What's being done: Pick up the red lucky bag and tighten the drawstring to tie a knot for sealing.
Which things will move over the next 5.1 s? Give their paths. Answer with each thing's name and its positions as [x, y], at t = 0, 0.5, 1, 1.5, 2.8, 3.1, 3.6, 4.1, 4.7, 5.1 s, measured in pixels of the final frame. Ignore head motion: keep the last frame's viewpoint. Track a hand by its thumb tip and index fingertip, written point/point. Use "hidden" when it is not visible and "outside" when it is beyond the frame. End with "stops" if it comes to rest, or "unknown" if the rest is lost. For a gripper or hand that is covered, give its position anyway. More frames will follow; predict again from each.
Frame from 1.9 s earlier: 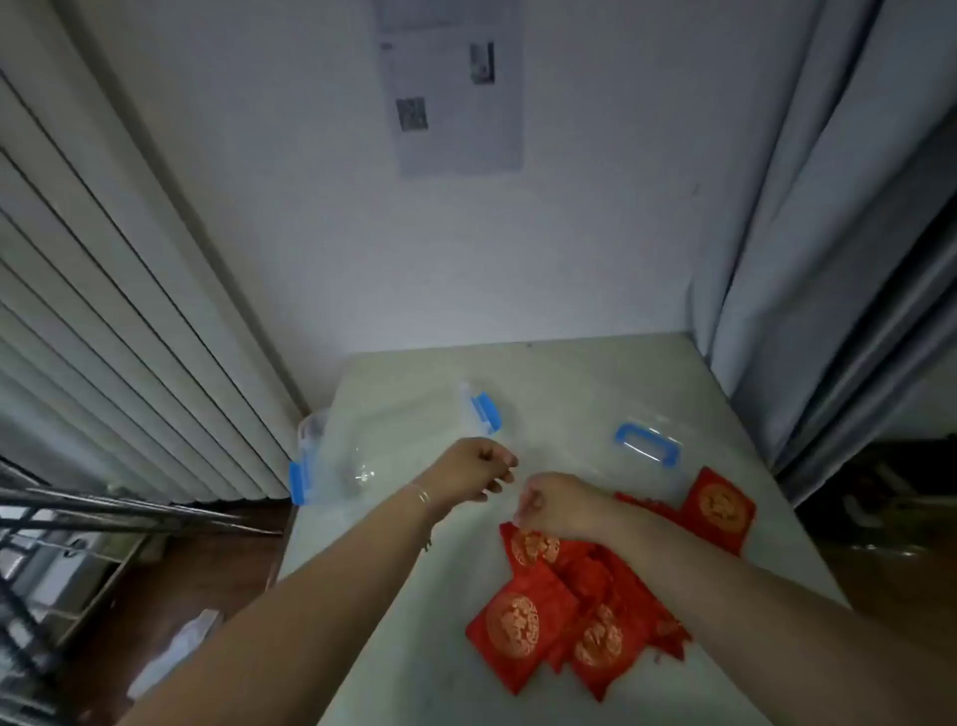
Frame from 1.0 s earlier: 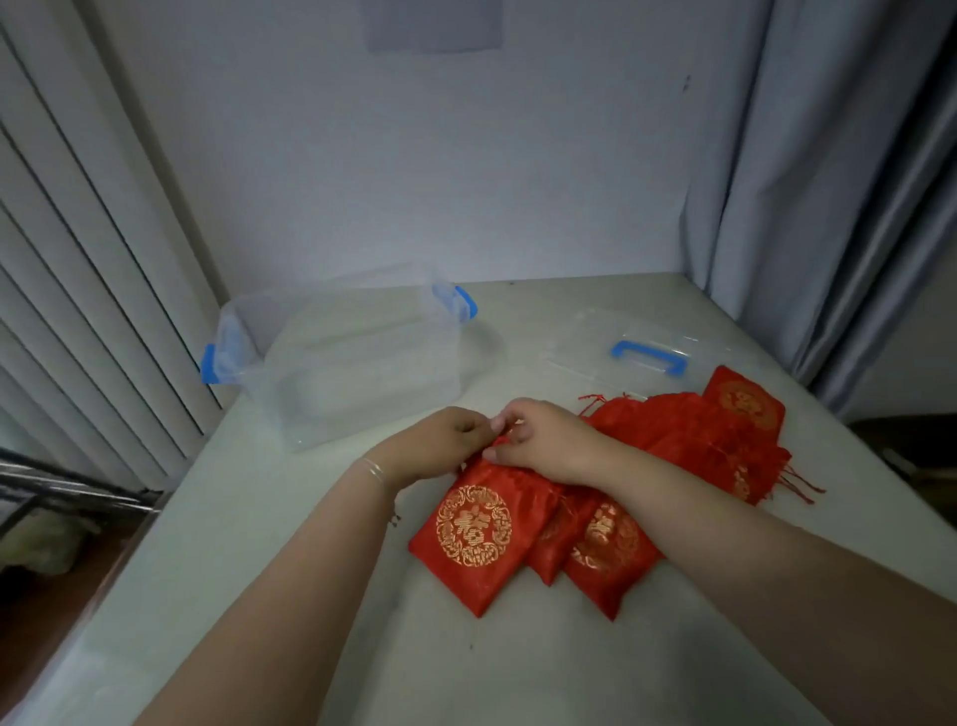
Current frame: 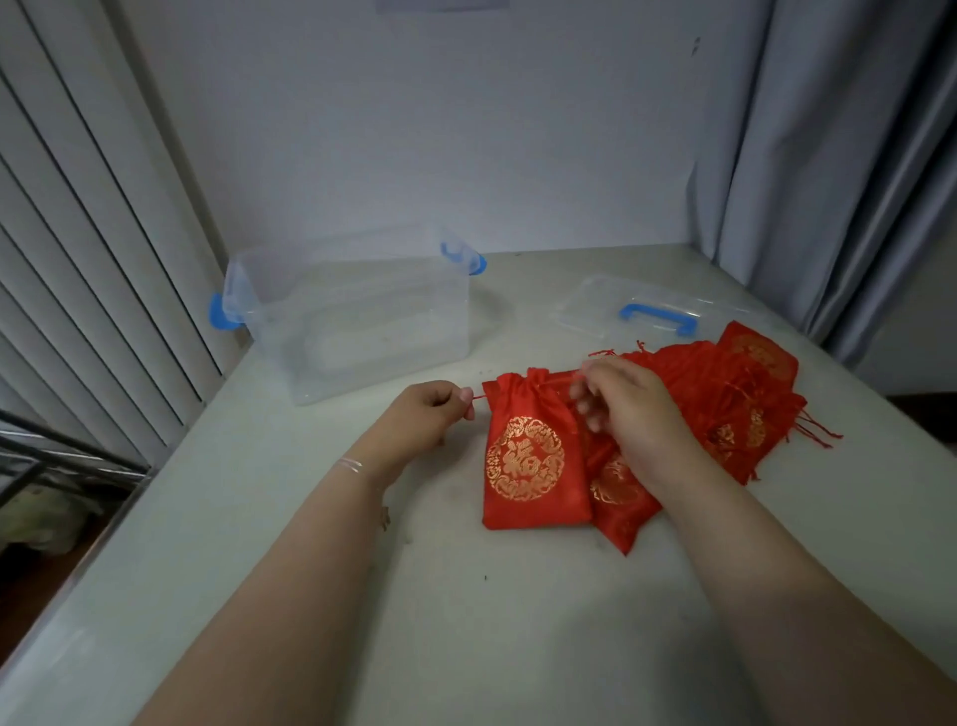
red lucky bag with gold emblem: [532, 454] [543, 474] [509, 479] [525, 502] [543, 497] [510, 490] [514, 479] [537, 479] [532, 492] [481, 509]
left hand: [470, 386]/[472, 419] [465, 371]/[476, 401] [500, 373]/[510, 383] [534, 417]/[528, 421] [516, 423]/[526, 412] [516, 412]/[533, 398] [519, 392]/[531, 390] [511, 396]/[536, 406] [528, 393]/[515, 380] [516, 416]/[503, 425]
right hand: [582, 365]/[581, 393] [555, 358]/[558, 394] [533, 383]/[525, 401] [541, 370]/[521, 392] [544, 414]/[541, 414] [539, 412]/[525, 406] [539, 402]/[524, 390] [554, 399]/[553, 398] [546, 407]/[544, 404] [519, 424]/[513, 422]

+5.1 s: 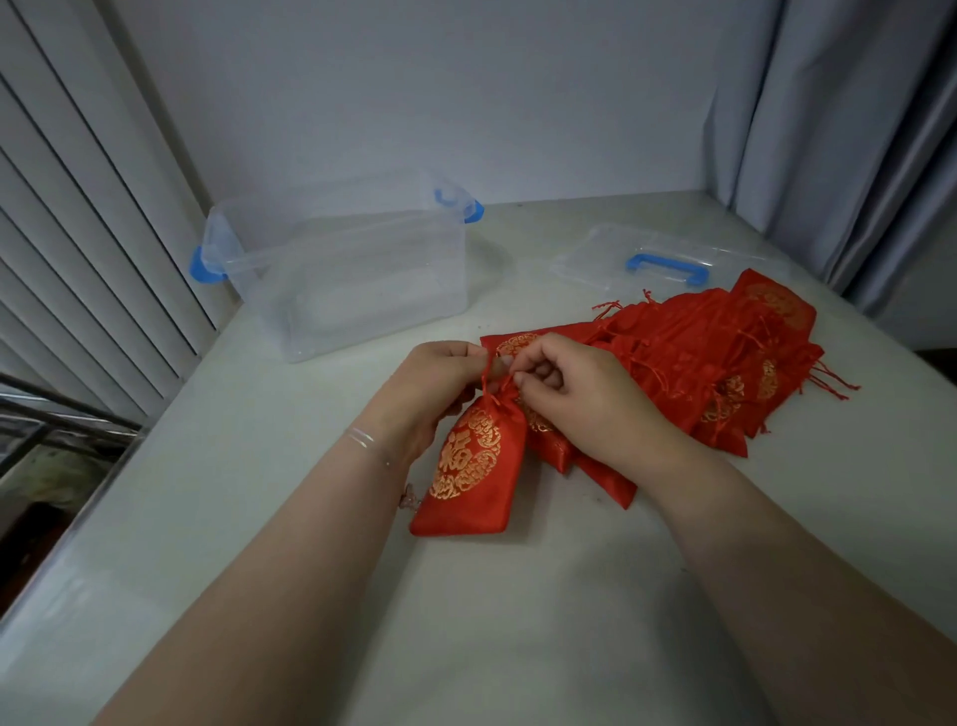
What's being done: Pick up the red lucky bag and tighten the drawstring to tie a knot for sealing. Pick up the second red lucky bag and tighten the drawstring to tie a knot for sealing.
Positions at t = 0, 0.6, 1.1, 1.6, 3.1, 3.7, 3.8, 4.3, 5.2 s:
red lucky bag with gold emblem: [473, 461] [508, 480] [487, 467] [506, 441] [518, 427] [537, 426] [536, 414] [500, 398] [348, 412]
red lucky bag with gold emblem: [547, 442] [547, 442] [547, 442] [547, 442] [547, 442] [547, 442] [547, 442] [547, 442] [551, 391]
left hand: [512, 367]/[499, 377] [511, 401]/[517, 384] [517, 385]/[515, 381] [497, 357]/[499, 350] [520, 365]/[539, 352] [527, 356]/[540, 351] [521, 348]/[530, 349] [474, 319]/[473, 316] [518, 320]/[514, 375]
right hand: [516, 376]/[509, 373] [511, 378]/[505, 374] [519, 372]/[495, 349] [513, 364]/[513, 367] [543, 359]/[520, 352] [548, 360]/[549, 362] [554, 357]/[554, 355] [558, 327]/[561, 306] [535, 348]/[539, 329]

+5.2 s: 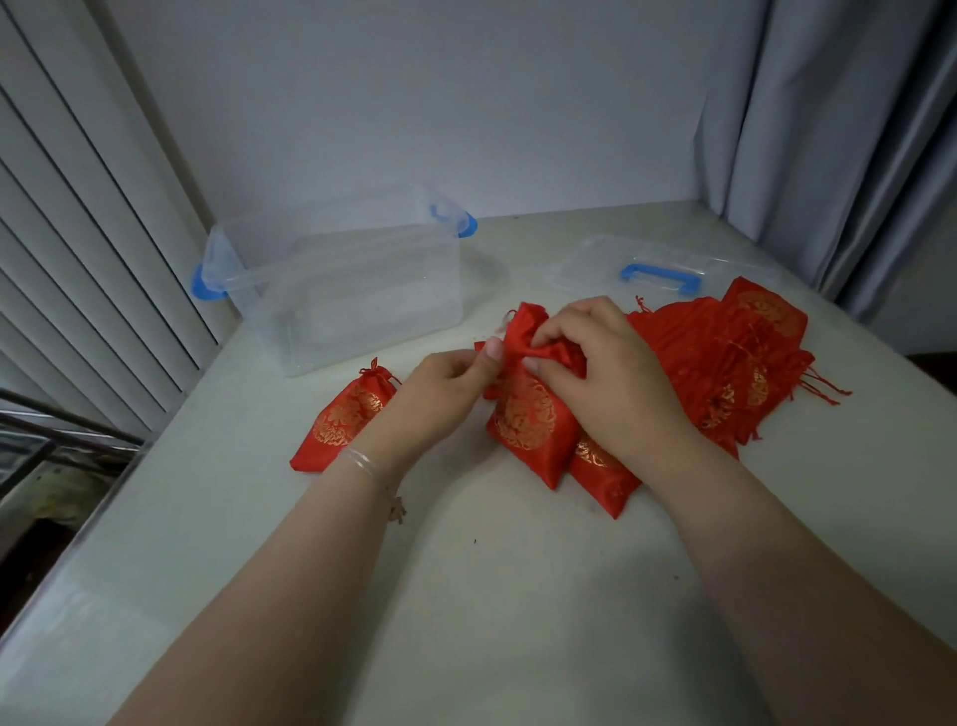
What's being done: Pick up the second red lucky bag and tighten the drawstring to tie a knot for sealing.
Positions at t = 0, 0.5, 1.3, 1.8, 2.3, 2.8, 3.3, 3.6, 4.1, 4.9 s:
red lucky bag with gold emblem: [532, 401] [487, 403] [510, 391] [493, 413] [498, 441] [525, 505] [526, 488] [523, 485] [521, 470] [504, 461]
left hand: [508, 332]/[506, 385] [467, 311]/[496, 330] [409, 313]/[440, 328] [420, 320]/[442, 339] [509, 353]/[503, 367] [549, 418]/[546, 420] [518, 378]/[514, 400] [512, 368]/[514, 389] [505, 381]/[506, 384] [519, 372]/[533, 358]
right hand: [525, 359]/[529, 340] [521, 356]/[547, 389] [668, 257]/[621, 287] [591, 313]/[567, 331] [516, 346]/[502, 331] [539, 326]/[532, 312] [504, 400]/[518, 392] [508, 365]/[502, 375] [572, 312]/[563, 321] [535, 379]/[517, 367]

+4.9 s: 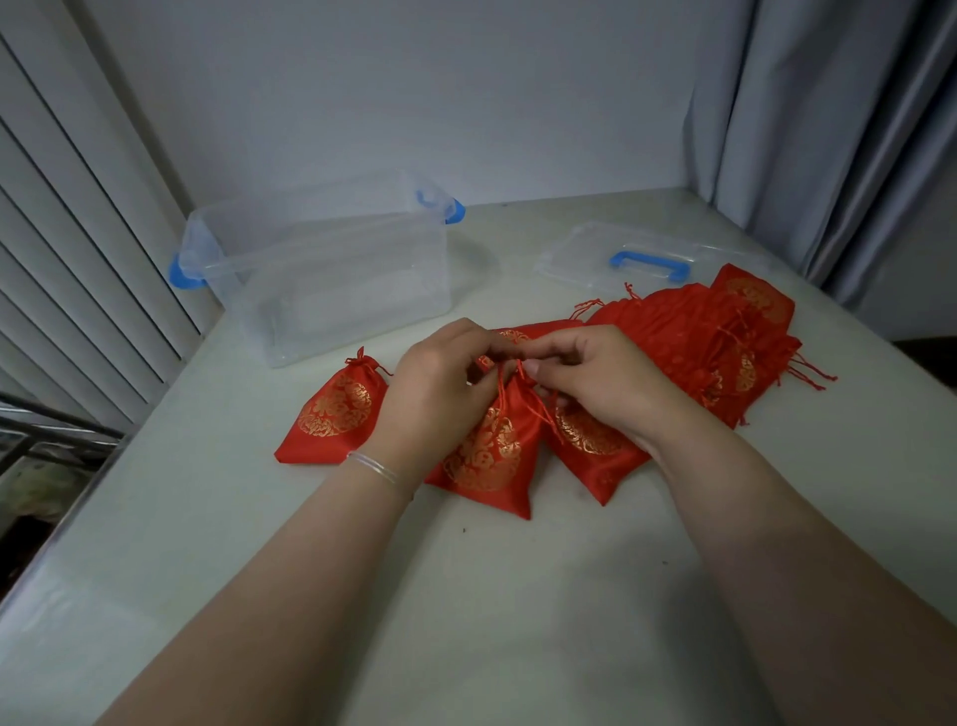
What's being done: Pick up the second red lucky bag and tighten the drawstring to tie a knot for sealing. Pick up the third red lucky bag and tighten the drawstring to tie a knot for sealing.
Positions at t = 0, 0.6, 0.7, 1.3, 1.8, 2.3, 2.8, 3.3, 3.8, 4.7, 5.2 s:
red lucky bag with gold emblem: [490, 449] [503, 443] [503, 443] [487, 455] [482, 459] [482, 455] [481, 451] [485, 451] [491, 450] [505, 437] [374, 399]
red lucky bag with gold emblem: [526, 332] [526, 332] [526, 332] [526, 332] [526, 332] [526, 332] [526, 332] [526, 332] [526, 332] [526, 332] [509, 354]
left hand: [507, 360]/[522, 346] [519, 354]/[514, 357] [524, 358]/[518, 364] [499, 347]/[485, 363] [494, 396]/[499, 384] [505, 369]/[502, 367] [491, 375]/[492, 363] [498, 367]/[508, 349] [510, 365]/[514, 358] [495, 351]/[493, 354] [351, 333]/[351, 312]
right hand: [523, 367]/[506, 355] [542, 357]/[540, 360] [541, 359]/[539, 360] [512, 362]/[508, 366] [497, 367]/[493, 369] [507, 356]/[504, 363] [498, 368]/[500, 368] [512, 363]/[507, 336] [518, 370]/[500, 359] [531, 353]/[535, 349] [530, 370]/[527, 359]

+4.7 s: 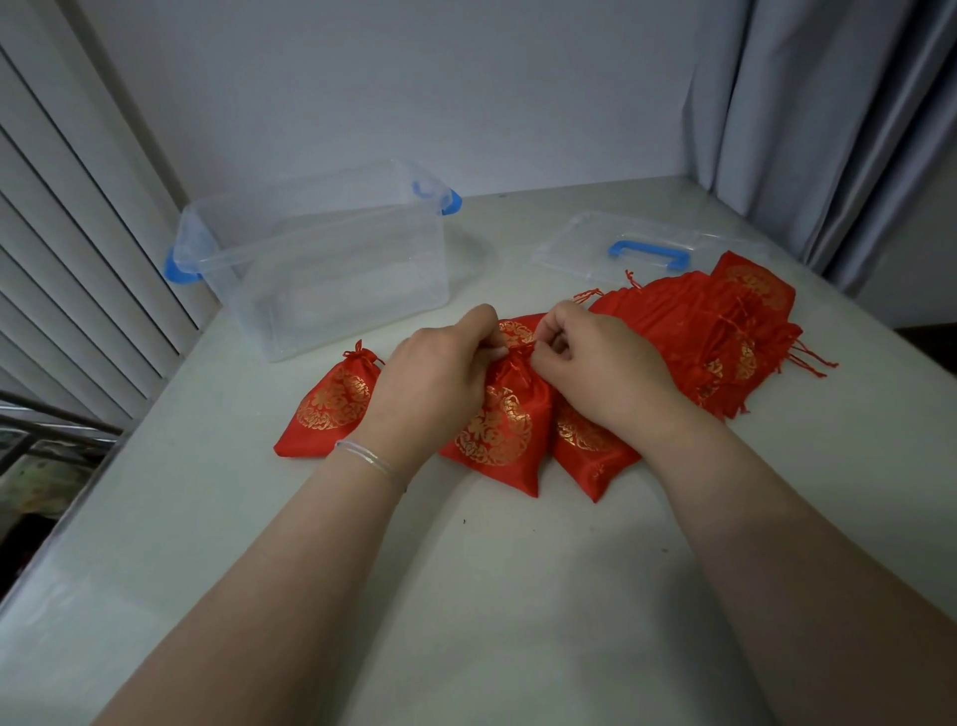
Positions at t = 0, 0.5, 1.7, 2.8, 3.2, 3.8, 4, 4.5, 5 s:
red lucky bag with gold emblem: [502, 425] [372, 390] [317, 393] stops
red lucky bag with gold emblem: [519, 331] [511, 343] [466, 372] [460, 422] [477, 421] [486, 449] [484, 454] [472, 468] [477, 438]
left hand: [493, 342]/[492, 345] [348, 326]/[348, 304] [460, 331]/[476, 324] [358, 320]/[351, 299] [409, 277]/[429, 259] [537, 360]/[523, 329] [542, 390]/[540, 328] [548, 407]/[538, 370] [487, 333]/[499, 345]
right hand: [530, 343]/[534, 339] [528, 360]/[526, 349] [523, 312]/[534, 293] [543, 343]/[567, 363] [504, 329]/[512, 296] [533, 294]/[515, 330] [532, 293]/[513, 331] [579, 277]/[560, 312] [562, 294]/[549, 318]

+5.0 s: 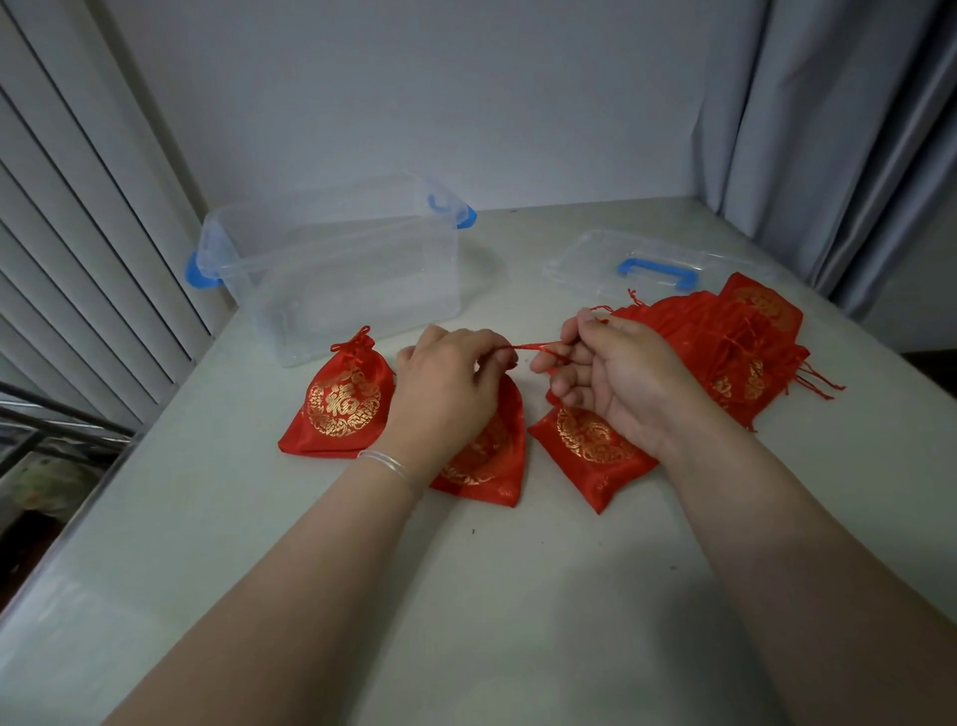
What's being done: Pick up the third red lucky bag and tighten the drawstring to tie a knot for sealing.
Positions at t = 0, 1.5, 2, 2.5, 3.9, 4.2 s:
red lucky bag with gold emblem: [489, 449] [517, 449] [532, 450] [526, 466] [501, 494] [513, 476]
left hand: [500, 346]/[512, 358] [522, 352]/[533, 349] [521, 361]/[534, 364] [515, 352]/[499, 350] [524, 402]/[518, 397] [518, 368]/[523, 367]
right hand: [575, 311]/[563, 334] [544, 359]/[536, 359] [551, 355]/[546, 358] [532, 362]/[532, 361] [522, 374]/[502, 339] [520, 351]/[513, 373]

